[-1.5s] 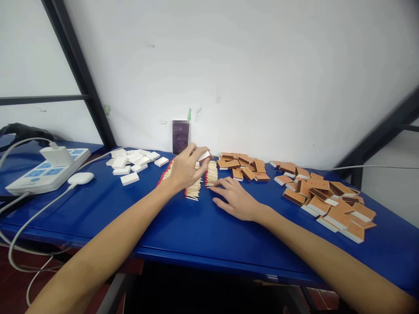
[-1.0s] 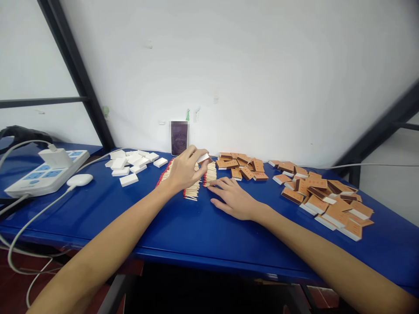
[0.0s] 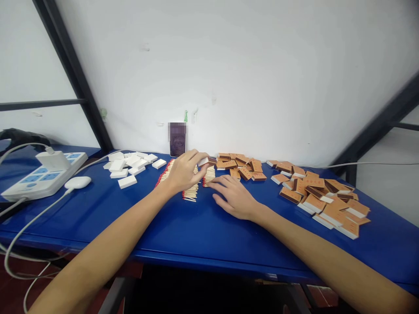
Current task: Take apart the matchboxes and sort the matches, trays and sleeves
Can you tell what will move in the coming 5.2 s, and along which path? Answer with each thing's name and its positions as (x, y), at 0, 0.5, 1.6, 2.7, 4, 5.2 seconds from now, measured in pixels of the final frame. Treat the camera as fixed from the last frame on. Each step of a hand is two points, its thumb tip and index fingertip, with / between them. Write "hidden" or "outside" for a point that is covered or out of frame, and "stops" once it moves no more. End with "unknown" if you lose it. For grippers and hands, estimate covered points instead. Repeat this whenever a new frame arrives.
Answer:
brown matchbox sleeve: (203, 161) (218, 172) (223, 168) (226, 175) (240, 171) hidden
white matchbox tray: hidden (212, 174) (216, 167) (213, 177) (210, 183) (150, 149)
left hand: (206, 164)/(209, 160) (217, 176)/(219, 170) (218, 175)/(219, 162) (216, 181)/(219, 174) (206, 188)/(210, 181) (148, 153)/(147, 147)
right hand: (214, 193)/(207, 185) (227, 171)/(228, 171) (223, 177)/(219, 168) (220, 181)/(218, 171) (240, 176)/(239, 168) (214, 206)/(206, 202)

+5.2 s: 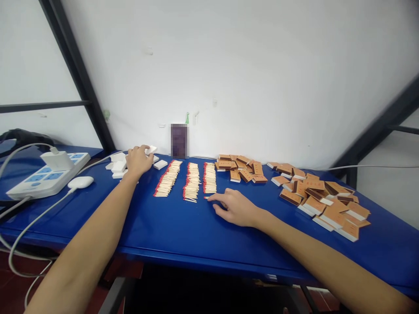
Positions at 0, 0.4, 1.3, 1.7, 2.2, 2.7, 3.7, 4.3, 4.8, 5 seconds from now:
brown matchbox sleeve: hidden hidden (269, 165) (233, 177) (233, 176) (227, 178) (225, 183) (217, 191) (226, 190) (250, 170)
left hand: (150, 154)/(149, 149) (153, 159)/(151, 155) (150, 143)/(155, 140) (167, 153)/(173, 150) (161, 154)/(164, 155) (205, 169)/(209, 172) (216, 182)/(216, 183) (206, 195)/(214, 187) stops
right hand: (214, 207)/(207, 203) (219, 194)/(215, 196) (262, 167)/(261, 161) (226, 185)/(226, 168) (225, 184)/(229, 171) (231, 177)/(234, 175) (222, 187)/(222, 182) (219, 199)/(212, 187) (231, 196)/(223, 184) (241, 176)/(243, 174)

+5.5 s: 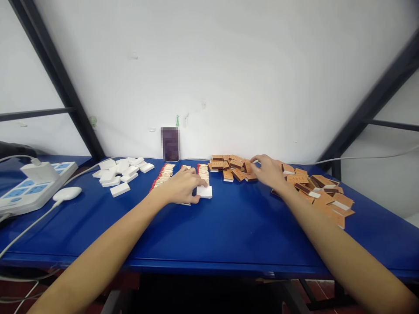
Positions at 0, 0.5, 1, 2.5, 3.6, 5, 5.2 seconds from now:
white matchbox tray: (204, 192) (204, 192) (204, 188) (145, 165) stops
brown matchbox sleeve: hidden hidden (268, 169) (219, 208) (220, 200) (217, 187) (217, 184)
left hand: (198, 196)/(205, 189) (197, 196)/(204, 189) (199, 195)/(204, 186) (181, 168)/(182, 162) (200, 206)/(206, 180) (213, 197)/(214, 183) (213, 193)/(213, 178)

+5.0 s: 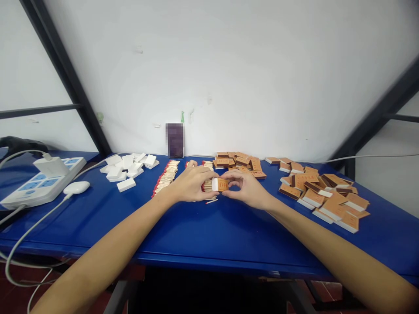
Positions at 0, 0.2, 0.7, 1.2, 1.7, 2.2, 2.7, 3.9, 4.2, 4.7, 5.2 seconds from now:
brown matchbox sleeve: (222, 184) (222, 181) (224, 183) (226, 183) (226, 177) (230, 181) (236, 185) stops
white matchbox tray: (215, 184) (214, 178) (215, 177) (217, 177) (217, 175) (217, 177) (215, 178) (218, 181) (216, 185) (220, 188) (221, 196)
left hand: (218, 193)/(219, 180) (217, 190)/(218, 175) (216, 188)/(224, 168) (218, 186)/(225, 169) (222, 186)/(224, 171) (216, 185)/(218, 172) (214, 185)/(213, 173) (214, 189)/(214, 178) (215, 196)/(216, 181) (217, 203)/(231, 184) (220, 209)/(226, 189)
right hand: (222, 193)/(219, 181) (222, 189)/(219, 177) (227, 176)/(219, 180) (230, 176)/(222, 178) (224, 185)/(220, 171) (226, 188)/(223, 176) (234, 191)/(228, 183) (222, 190)/(221, 179) (221, 192)/(220, 182) (227, 194)/(216, 181) (227, 195)/(215, 182)

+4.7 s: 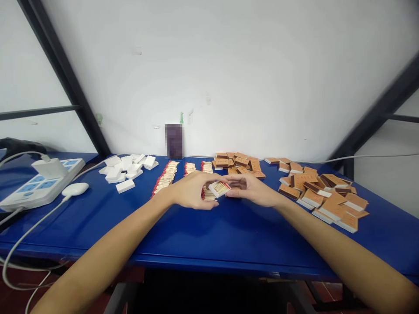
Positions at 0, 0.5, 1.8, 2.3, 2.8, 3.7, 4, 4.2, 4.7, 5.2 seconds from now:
white matchbox tray: (219, 188) (221, 197) (215, 208) (213, 209) (211, 209) stops
white earbud: hidden hidden hidden hidden (103, 216) (106, 206) stops
right hand: (226, 195)/(216, 182) (226, 196)/(214, 182) (225, 215)/(213, 203) (222, 218)/(216, 205) (219, 217)/(218, 209) (216, 222)/(207, 204) (218, 213)/(212, 201) (219, 210)/(215, 200) (219, 214)/(213, 201) (218, 218)/(211, 207)

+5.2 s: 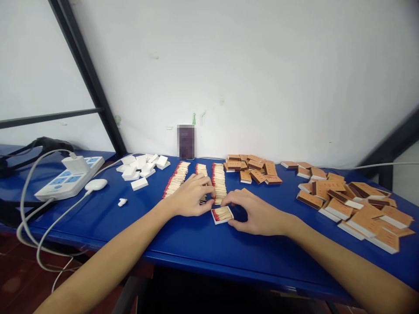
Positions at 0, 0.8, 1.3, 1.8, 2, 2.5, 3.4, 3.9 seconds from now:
white matchbox tray: (222, 215) (221, 204) (222, 200) (221, 197) (224, 192) (233, 183) (230, 184) (230, 184)
left hand: (213, 201)/(213, 200) (217, 206)/(217, 203) (217, 198)/(218, 195) (217, 193)/(218, 189) (215, 190)/(217, 184) (217, 205)/(219, 197) (218, 208)/(222, 202) (219, 207)/(219, 201)
right hand: (230, 222)/(222, 210) (227, 204)/(227, 204) (230, 209)/(225, 198) (228, 204)/(220, 193) (230, 199)/(224, 191) (237, 189)/(236, 185) (231, 201)/(228, 201) (235, 198)/(235, 201)

